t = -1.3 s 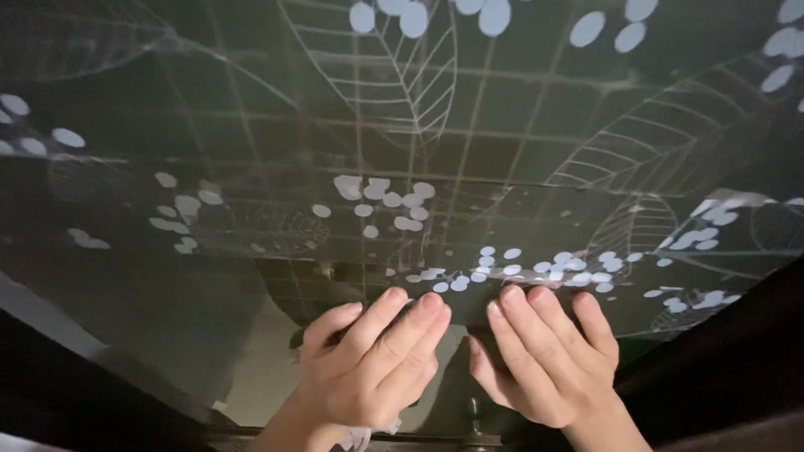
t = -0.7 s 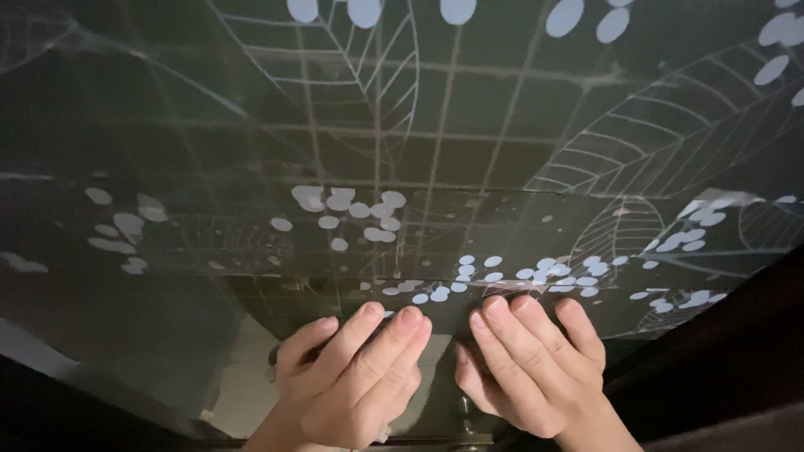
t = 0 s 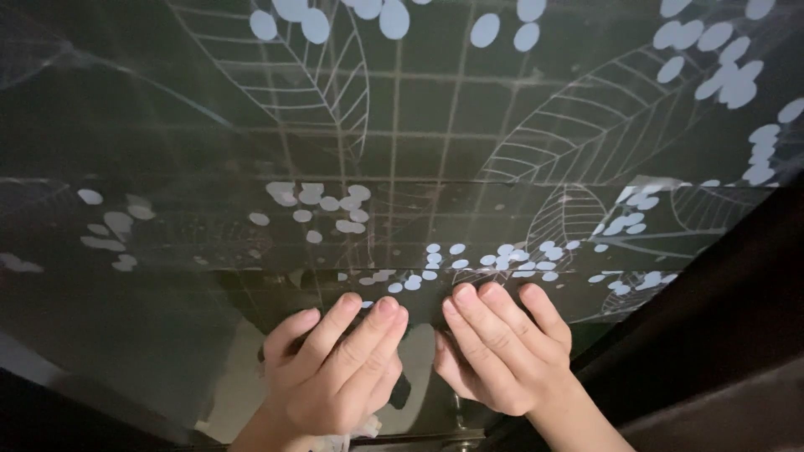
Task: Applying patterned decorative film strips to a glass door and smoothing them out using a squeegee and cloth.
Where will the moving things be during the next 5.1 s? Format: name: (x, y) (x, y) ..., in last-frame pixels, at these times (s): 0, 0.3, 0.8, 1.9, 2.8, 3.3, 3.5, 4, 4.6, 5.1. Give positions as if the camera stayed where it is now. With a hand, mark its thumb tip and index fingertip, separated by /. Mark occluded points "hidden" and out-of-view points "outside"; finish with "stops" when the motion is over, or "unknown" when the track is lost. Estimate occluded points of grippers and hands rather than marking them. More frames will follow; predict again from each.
pale striped cloth: (337, 441) (337, 450) outside outside hidden hidden hidden outside (334, 448) (346, 415)
left hand: (378, 341)/(405, 313) (385, 348)/(405, 314) (376, 354)/(391, 341) (311, 380)/(336, 361) outside unknown
right hand: (443, 338)/(445, 306) (442, 339)/(447, 305) (432, 344)/(467, 287) (378, 380)/(380, 317) (376, 354)/(442, 305) (431, 355)/(500, 301) (453, 361)/(515, 304) (572, 364)/(625, 324) (549, 339)/(609, 296) (535, 353)/(580, 307)

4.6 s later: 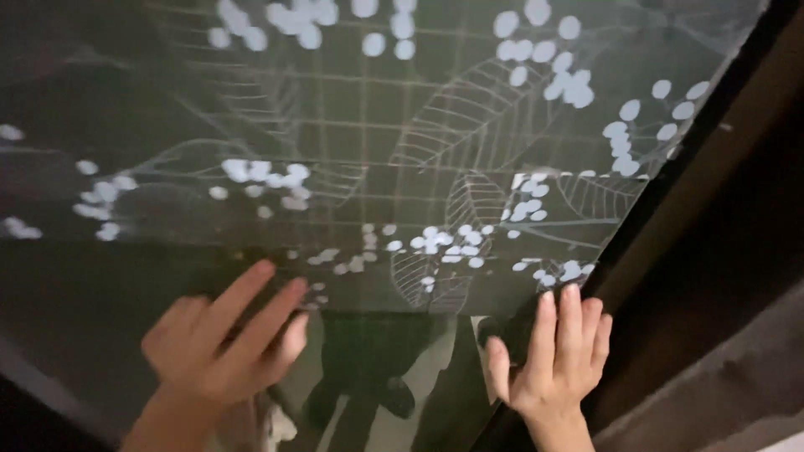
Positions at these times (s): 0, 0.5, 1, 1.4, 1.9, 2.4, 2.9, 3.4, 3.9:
pale striped cloth: (268, 424) (288, 400) (271, 395) (282, 402) (285, 410) (268, 428) outside outside outside
left hand: (290, 310)/(302, 287) (302, 309)/(301, 280) (310, 304)/(311, 288) (312, 303)/(307, 290) (341, 332)/(383, 304) (360, 320)/(386, 306) (314, 343)/(387, 315) (272, 380)/(320, 343) (169, 436)/(230, 408)
right hand: (493, 340)/(546, 299) (479, 354)/(519, 308) (442, 332)/(468, 287) (444, 330)/(469, 287) (451, 326)/(481, 281) (455, 321)/(479, 280) (457, 329)/(504, 283) (450, 325)/(499, 280) (435, 331)/(475, 271)

